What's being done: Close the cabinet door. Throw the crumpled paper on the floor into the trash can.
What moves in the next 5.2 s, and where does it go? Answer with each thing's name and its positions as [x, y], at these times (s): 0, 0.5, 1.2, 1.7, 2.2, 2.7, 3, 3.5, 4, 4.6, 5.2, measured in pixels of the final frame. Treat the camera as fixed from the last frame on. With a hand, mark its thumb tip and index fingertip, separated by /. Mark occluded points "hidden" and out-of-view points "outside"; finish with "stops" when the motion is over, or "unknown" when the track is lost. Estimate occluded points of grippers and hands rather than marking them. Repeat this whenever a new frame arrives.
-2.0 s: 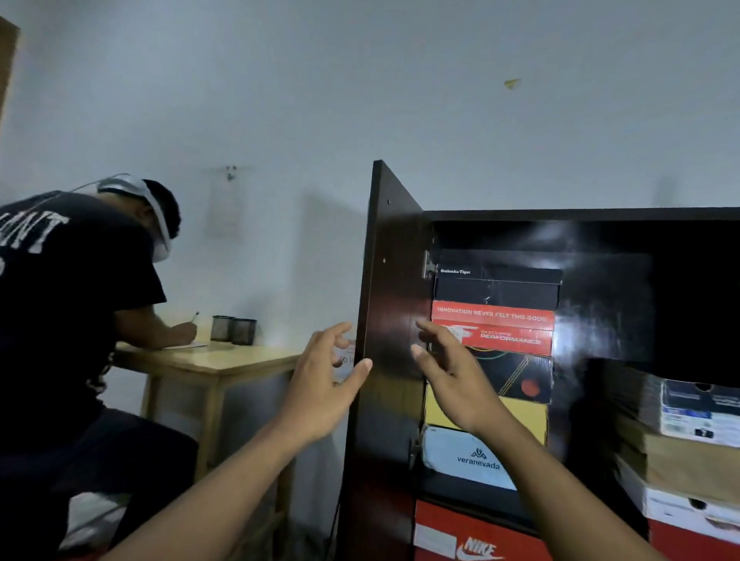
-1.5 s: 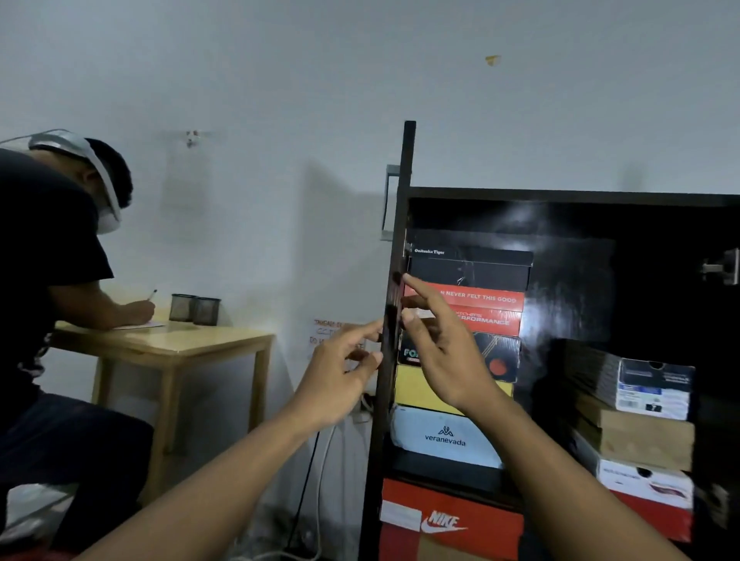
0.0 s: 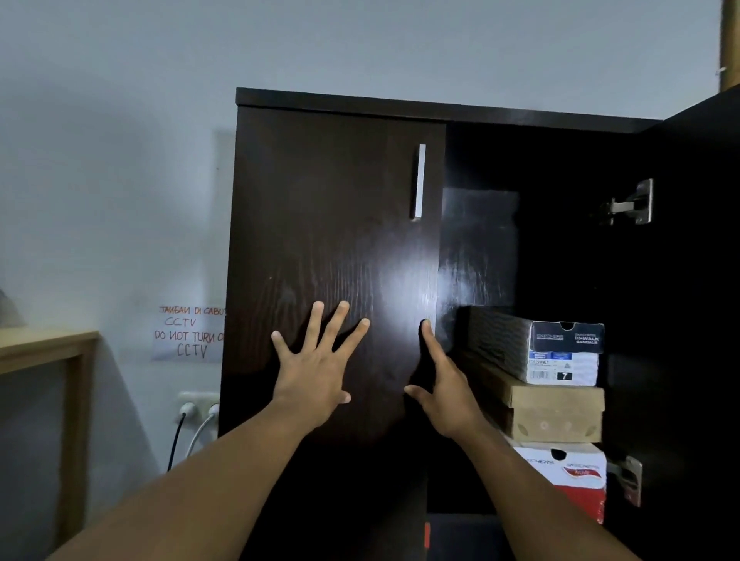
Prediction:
dark wooden cabinet door: [691, 335] [691, 335] [682, 410] [575, 393] [525, 363] [532, 371] outside stops
left hand: [349, 396]/[361, 317] [541, 420]/[511, 328] outside [621, 352]/[618, 248] [475, 392]/[473, 303] [448, 409]/[451, 330] [381, 542]/[386, 425] outside unknown
right hand: [405, 387]/[424, 320] [723, 434]/[723, 360] outside [594, 479]/[606, 403] [484, 493]/[493, 407] [490, 508]/[476, 422] outside/[467, 495] outside unknown

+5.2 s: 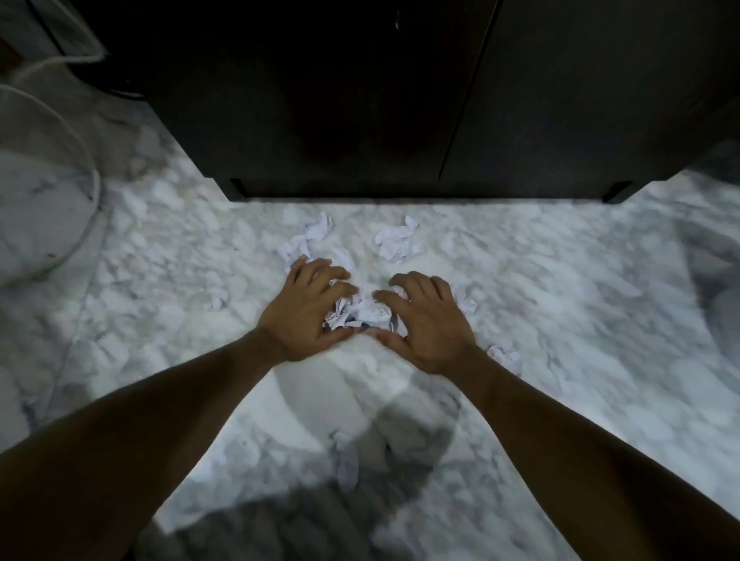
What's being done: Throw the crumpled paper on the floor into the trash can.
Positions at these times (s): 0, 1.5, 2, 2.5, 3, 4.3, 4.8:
bunch of crumpled white paper: [335, 307] [342, 324] [343, 407] [345, 367] [357, 348] [347, 299] [351, 297]
bunch of crumpled white paper: [391, 310] [435, 309] [385, 339] [399, 322] [401, 328] [391, 310] [384, 296]
left hand: [358, 326]/[352, 289] [360, 328]/[345, 238] [379, 529]/[350, 385] [369, 399]/[358, 341] [388, 359]/[361, 343] [353, 290]/[350, 286] [343, 297]/[356, 283]
right hand: [373, 326]/[379, 294] [453, 400]/[453, 285] [386, 406]/[377, 318] [395, 340]/[401, 318] [411, 339]/[401, 319] [383, 316]/[393, 309] [394, 308]/[379, 271]

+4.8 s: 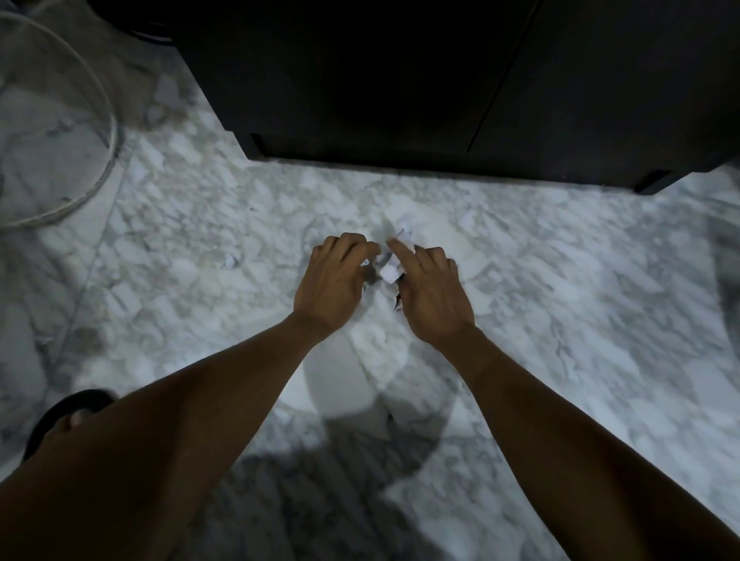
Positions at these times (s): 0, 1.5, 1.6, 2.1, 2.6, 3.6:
bunch of crumpled white paper: [363, 268] [365, 287] [361, 289] [355, 293] [347, 416] hidden
bunch of crumpled white paper: [395, 271] [411, 271] [415, 286] [413, 280] [421, 406] hidden
left hand: [356, 266]/[371, 253] [389, 292]/[370, 273] [380, 288]/[369, 276] [369, 282]/[368, 275] [377, 412]/[371, 397] unknown
right hand: [407, 281]/[395, 242] [385, 273]/[411, 240] [396, 282]/[411, 254] [416, 280]/[413, 277] [419, 405]/[408, 380] unknown

